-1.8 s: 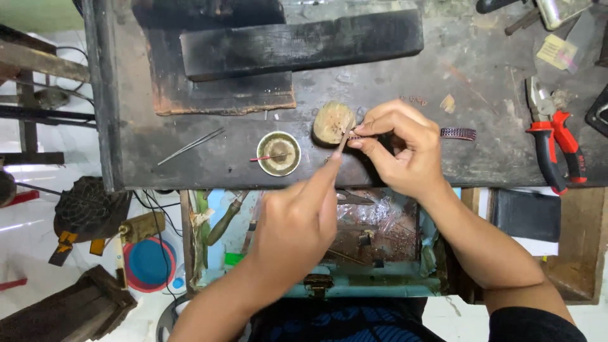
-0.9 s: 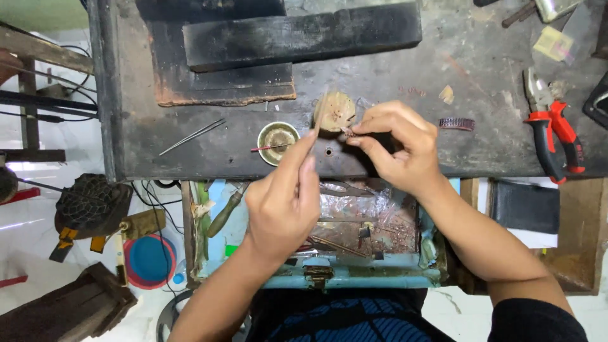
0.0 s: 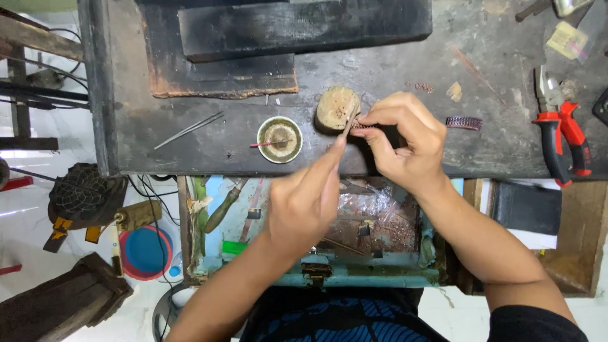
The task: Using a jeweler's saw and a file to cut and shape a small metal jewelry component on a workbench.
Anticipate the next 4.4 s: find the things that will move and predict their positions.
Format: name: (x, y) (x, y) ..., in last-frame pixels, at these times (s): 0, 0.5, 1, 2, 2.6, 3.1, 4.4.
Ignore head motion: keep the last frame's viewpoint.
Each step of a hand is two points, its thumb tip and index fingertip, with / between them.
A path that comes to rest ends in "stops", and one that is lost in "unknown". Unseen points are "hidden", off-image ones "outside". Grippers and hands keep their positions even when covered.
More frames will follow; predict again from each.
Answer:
slim metal needle file: (346, 131) (351, 113) (346, 134) (346, 105) (348, 132) (351, 99) (352, 101)
left hand: (331, 163)/(346, 143) (332, 150)/(350, 130) (329, 169)/(348, 150) (332, 135)/(348, 119) (335, 167)/(347, 143) (333, 133)/(350, 110) (338, 137)/(351, 114)

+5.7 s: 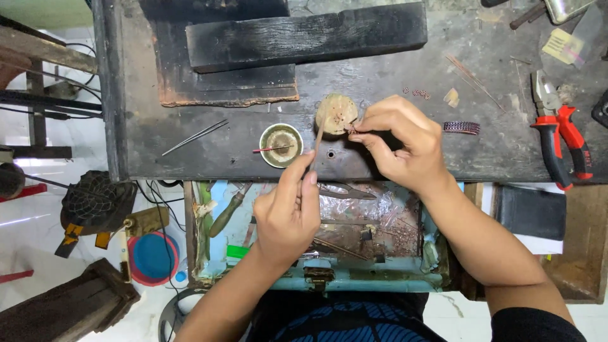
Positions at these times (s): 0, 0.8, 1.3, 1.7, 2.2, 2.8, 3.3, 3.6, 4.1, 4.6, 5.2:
slim metal needle file: (316, 147) (325, 155) (335, 147) (331, 147) (338, 147) (340, 131) (339, 133) (338, 135) (342, 114) (338, 143) (332, 140)
left hand: (309, 177)/(316, 159) (318, 182)/(324, 165) (327, 178)/(334, 160) (322, 177)/(330, 159) (326, 176)/(339, 160) (327, 159)/(344, 142) (324, 159)/(341, 139) (327, 161)/(342, 143) (330, 141)/(346, 121) (328, 166)/(345, 147) (322, 164)/(336, 147)
right hand: (351, 126)/(356, 130) (346, 138)/(358, 125) (354, 134)/(359, 123) (360, 136)/(359, 121) (352, 137)/(358, 139) stops

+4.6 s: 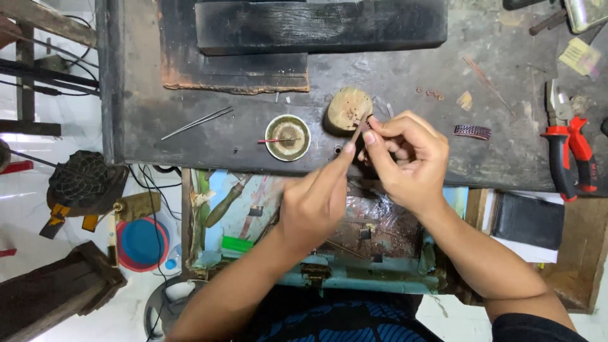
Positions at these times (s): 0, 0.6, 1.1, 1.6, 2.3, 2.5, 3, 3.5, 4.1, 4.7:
slim metal needle file: (353, 140) (348, 136) (359, 115) (351, 141) (349, 140) (355, 109) (359, 130) (355, 125) (352, 113) (353, 116)
left hand: (341, 163)/(361, 144) (335, 160)/(353, 143) (344, 140)/(361, 128) (334, 167)/(354, 151) (338, 158)/(356, 143) (340, 138)/(360, 121) (343, 155)/(363, 139) (341, 154)/(358, 136) (336, 143)/(354, 126) (335, 143)/(354, 127)

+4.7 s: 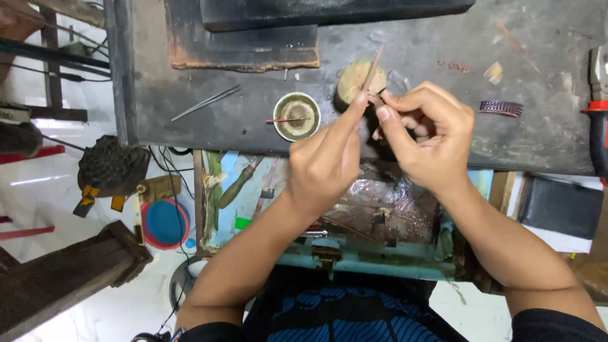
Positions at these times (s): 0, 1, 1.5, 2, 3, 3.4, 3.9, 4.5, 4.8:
slim metal needle file: (365, 89) (361, 113) (370, 96) (369, 98) (332, 118) (337, 129) (319, 111) (348, 138) (348, 141)
curved woven copper band: (376, 101) (379, 100) (379, 100) (379, 101) (371, 148) (371, 160) (384, 146) (376, 165) (374, 165)
left hand: (345, 120)/(365, 102) (345, 143)/(353, 123) (344, 128)/(364, 107) (358, 130)/(375, 109) (346, 148)/(346, 134) (357, 156)/(359, 148) (322, 144)/(315, 112) (366, 166)/(366, 165) (368, 166)/(366, 168)
right hand: (386, 103)/(387, 105) (380, 102)/(387, 111) (383, 104)/(384, 105) (382, 104)/(384, 106) (366, 151)/(377, 130) (372, 159)/(379, 149) (383, 148)/(388, 138) (388, 158)/(369, 147) (385, 162)/(365, 144)

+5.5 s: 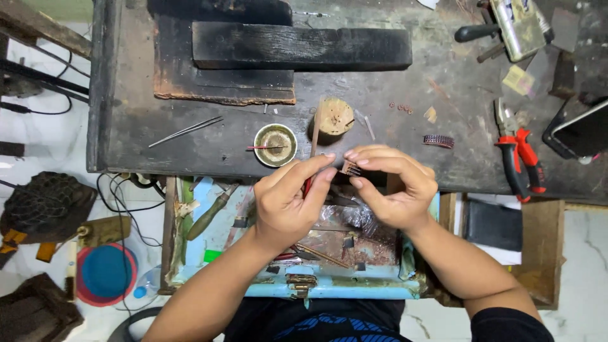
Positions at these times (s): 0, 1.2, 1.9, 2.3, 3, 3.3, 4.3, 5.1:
slim metal needle file: (313, 152) (337, 136) (337, 135) (309, 148) (325, 204) (335, 232) (337, 232) (326, 144)
curved woven copper band: (352, 168) (347, 137) (348, 137) (342, 136) (371, 132) (365, 114) (342, 105) (346, 127)
left hand: (330, 168)/(334, 162) (325, 160)/(338, 139) (329, 156)/(340, 133) (307, 168)/(310, 144) (316, 220)/(318, 210) (333, 241)/(328, 237) (328, 245)/(318, 246) (316, 165)/(326, 149)
right hand: (347, 176)/(355, 164) (348, 139)/(353, 144) (347, 139)/(353, 144) (334, 142)/(359, 130) (356, 146)/(405, 126) (351, 131)/(382, 110) (324, 120)/(390, 94) (347, 124)/(354, 124)

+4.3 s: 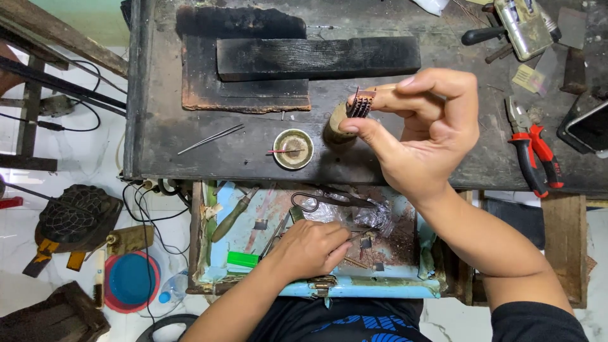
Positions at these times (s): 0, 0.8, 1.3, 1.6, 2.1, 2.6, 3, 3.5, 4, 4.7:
slim metal needle file: (355, 231) (344, 144) (351, 136) (352, 122) (358, 127) (351, 125) (356, 134) (327, 149) (340, 152) (353, 133)
curved woven copper band: (360, 105) (362, 128) stops
left hand: (347, 244)/(337, 245) (335, 163)/(344, 148) (341, 159)/(353, 145) (349, 144)/(358, 132) (352, 148)/(363, 135) (346, 147)/(356, 133) (349, 157)/(360, 142) (324, 171)/(329, 156) (337, 175)/(342, 156) (349, 157)/(356, 136)
right hand: (344, 119)/(403, 92) (362, 125)/(369, 125) (362, 126)/(368, 125) (362, 125)/(369, 125) (362, 126)/(369, 127) (362, 124)/(369, 126) (364, 126)/(371, 126) (363, 129)/(368, 129) stops

